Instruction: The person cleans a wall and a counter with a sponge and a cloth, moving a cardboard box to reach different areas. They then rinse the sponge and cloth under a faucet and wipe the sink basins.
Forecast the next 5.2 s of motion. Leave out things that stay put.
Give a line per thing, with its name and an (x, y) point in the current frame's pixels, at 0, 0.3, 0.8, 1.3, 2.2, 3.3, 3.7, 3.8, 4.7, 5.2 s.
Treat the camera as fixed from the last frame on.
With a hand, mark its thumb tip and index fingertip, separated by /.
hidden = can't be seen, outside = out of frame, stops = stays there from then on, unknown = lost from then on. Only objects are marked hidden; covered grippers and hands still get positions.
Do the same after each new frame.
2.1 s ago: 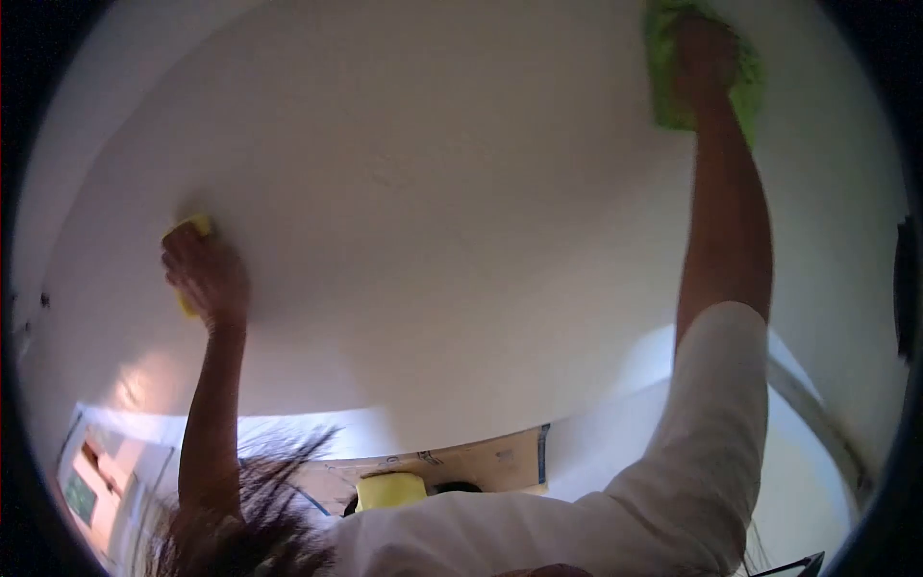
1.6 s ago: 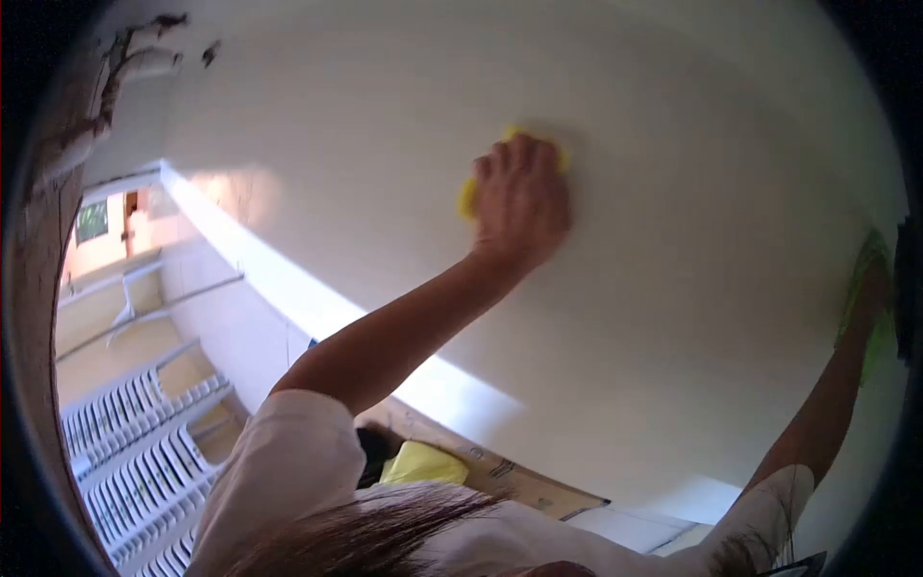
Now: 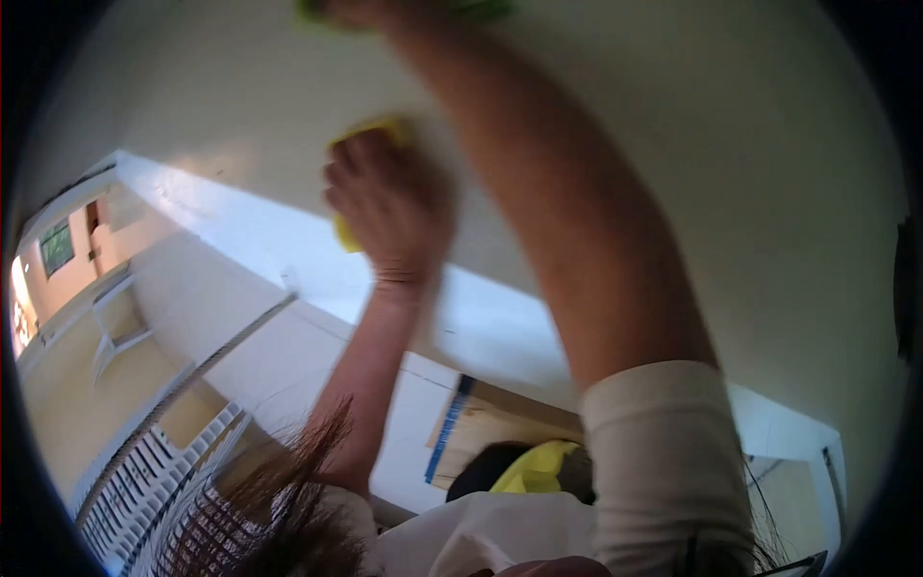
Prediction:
yellow and green sponge: (366, 180) (372, 182) (361, 180) (513, 266) (839, 405) (382, 338) (386, 353) (443, 366) (231, 215) (391, 258)
green cloth: (397, 12) (615, 104) (854, 336) (567, 288) (844, 423) (538, 326) (574, 361) (582, 367) (238, 201) (476, 284)
left hand: (416, 145)/(388, 139) (404, 142)/(383, 135) (381, 137)/(357, 116) (512, 264)/(530, 228) (843, 423)/(853, 408) (431, 303)/(399, 269) (408, 336)/(364, 303) (477, 353)/(448, 326) (237, 179)/(237, 179) (428, 240)/(415, 215)
right hand: (322, 17)/outside (607, 75)/(616, 31) (850, 319)/(859, 315) (514, 296)/(542, 249) (822, 413)/(837, 410) (481, 360)/(464, 313) (570, 393)/(565, 365) (597, 399)/(593, 376) (248, 199)/(233, 171) (463, 302)/(465, 252)

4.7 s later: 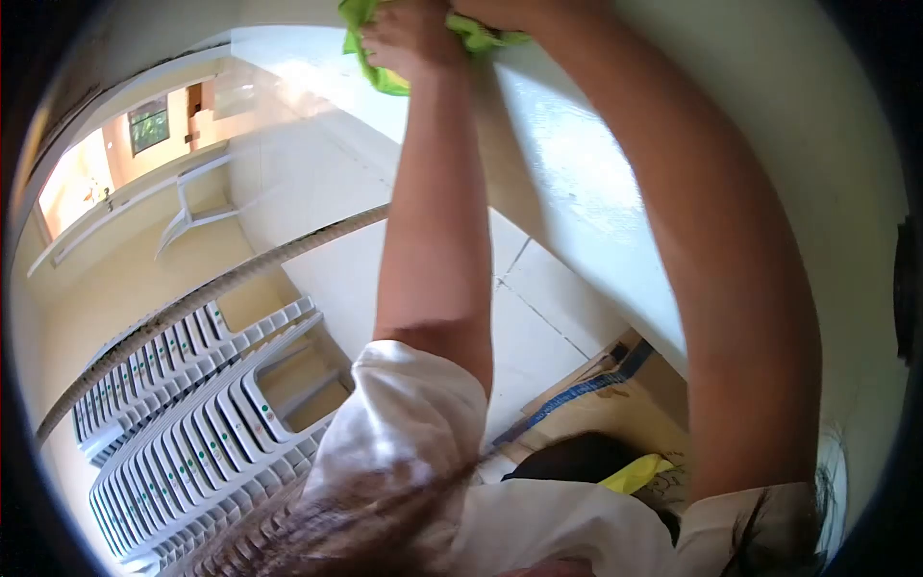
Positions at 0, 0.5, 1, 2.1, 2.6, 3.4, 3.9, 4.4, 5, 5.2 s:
yellow and green sponge: (398, 58) (686, 156) (803, 493) hidden hidden hidden hidden hidden hidden hidden
green cloth: (425, 32) (747, 236) (830, 464) (828, 401) hidden hidden hidden hidden hidden hidden
left hand: (421, 17)/(420, 17) (724, 157)/(720, 120) (803, 518)/(833, 498) (826, 386)/(852, 353) unknown
right hand: (466, 12)/outside (753, 251)/(791, 191) (801, 505)/(827, 488) (799, 444)/(837, 421) unknown

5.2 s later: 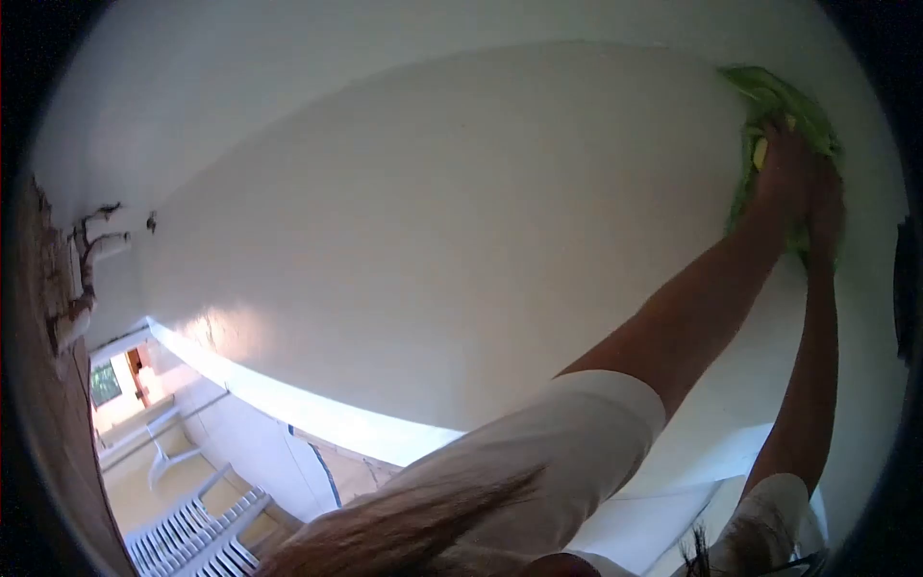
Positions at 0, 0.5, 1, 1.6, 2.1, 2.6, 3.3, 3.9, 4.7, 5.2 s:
yellow and green sponge: (772, 140) (669, 204) (240, 283) (230, 278) (369, 151) (745, 291) (466, 453) (323, 435) (241, 412) hidden
green cloth: (783, 151) (713, 173) (271, 292) (237, 256) (435, 153) (768, 283) (483, 436) (321, 419) (236, 398) (252, 388)
left hand: (808, 171)/(803, 137) (705, 229)/(699, 178) (255, 276)/(239, 259) (230, 250)/(222, 253) (407, 104)/(384, 97) (754, 333)/(763, 301) (475, 481)/(476, 460) unknown
right hand: (816, 177)/(821, 151) (748, 188)/(753, 156) (254, 275)/(245, 249) (228, 254)/(222, 238) (435, 105)/(421, 76) (775, 306)/(794, 286) (472, 463)/(495, 442) unknown

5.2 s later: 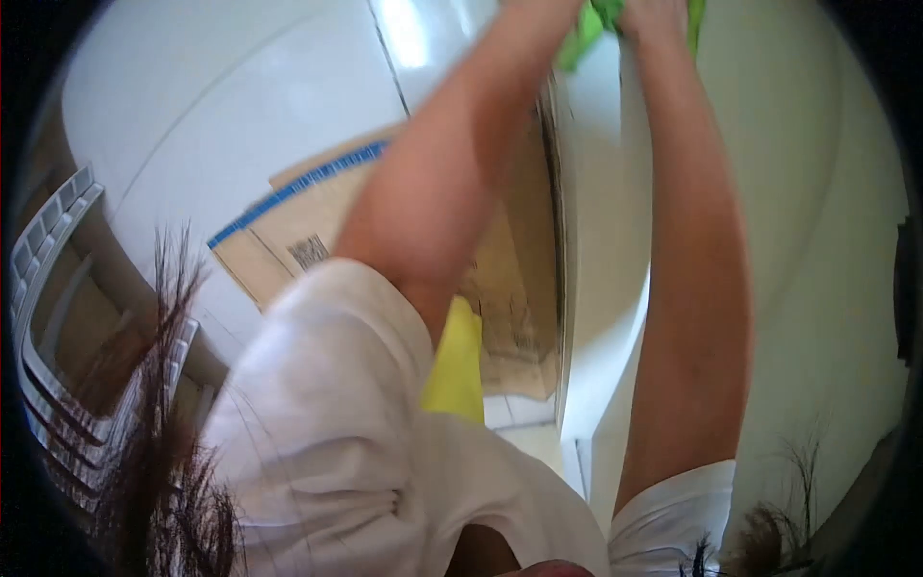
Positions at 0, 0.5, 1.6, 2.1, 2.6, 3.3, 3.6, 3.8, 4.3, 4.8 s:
yellow and green sponge: hidden hidden hidden hidden (564, 390) (431, 239) (442, 226) (398, 227) (239, 253) (281, 313)
green cloth: (620, 17) hidden (566, 423) (568, 392) (617, 411) (613, 362) (626, 439) (604, 474) (576, 507) (553, 531)

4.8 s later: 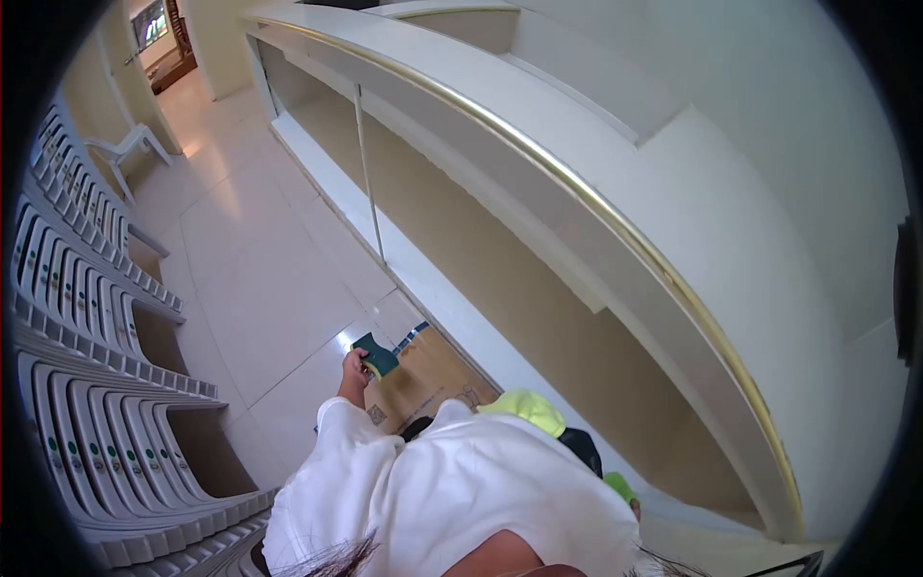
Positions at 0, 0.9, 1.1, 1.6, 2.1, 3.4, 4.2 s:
yellow and green sponge: (375, 356) (529, 275) (575, 280) (602, 310) (462, 172) (450, 174) (490, 190)
green cloth: (619, 489) (609, 514) (613, 512) (647, 504) (617, 359) (507, 221) (543, 238)
left hand: (364, 346)/(362, 347) (525, 294)/(525, 271) (575, 302)/(580, 279) (594, 330)/(618, 317) (466, 197)/(472, 171) (475, 203)/(477, 181) (500, 220)/(506, 193)
right hand: (632, 479)/(623, 472) (627, 517)/(623, 505) (631, 514)/(628, 502) (665, 499)/(666, 494) (628, 357)/(637, 357) (489, 224)/(498, 218) (521, 258)/(525, 251)

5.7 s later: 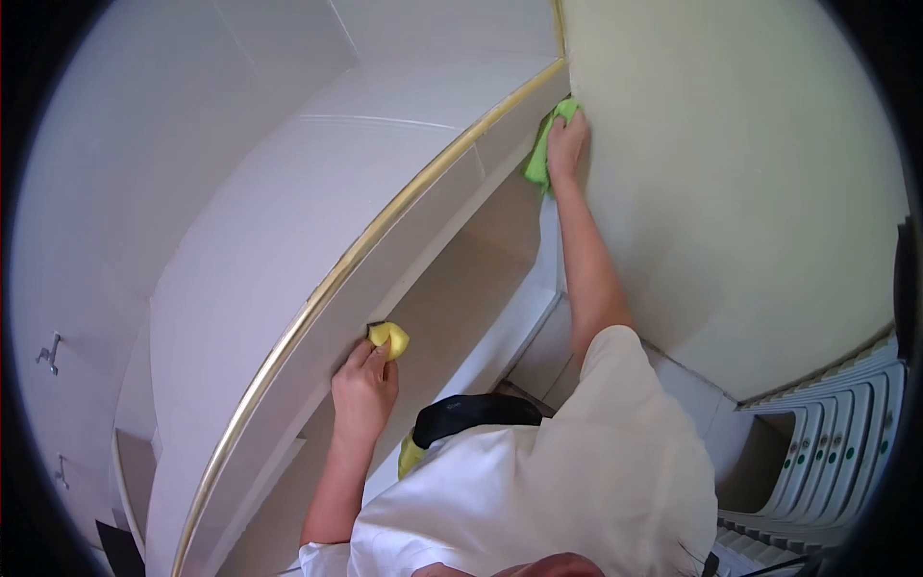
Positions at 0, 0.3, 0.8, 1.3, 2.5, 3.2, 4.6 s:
yellow and green sponge: (388, 340) (388, 339) (387, 341) (388, 339) (386, 342) (411, 388) (538, 362)
green cloth: (551, 144) (562, 137) (593, 243) (645, 223) (626, 359) (612, 377) (601, 386)
left hand: (388, 358)/(387, 340) (386, 357)/(387, 340) (386, 359)/(386, 342) (386, 358)/(386, 339) (392, 354)/(396, 333) (409, 391)/(410, 383) (542, 373)/(544, 368)
right hand: (557, 117)/(564, 109) (557, 128)/(566, 119) (607, 221)/(616, 214) (634, 214)/(637, 205) (635, 327)/(630, 336) (605, 366)/(609, 366) (578, 398)/(585, 389)

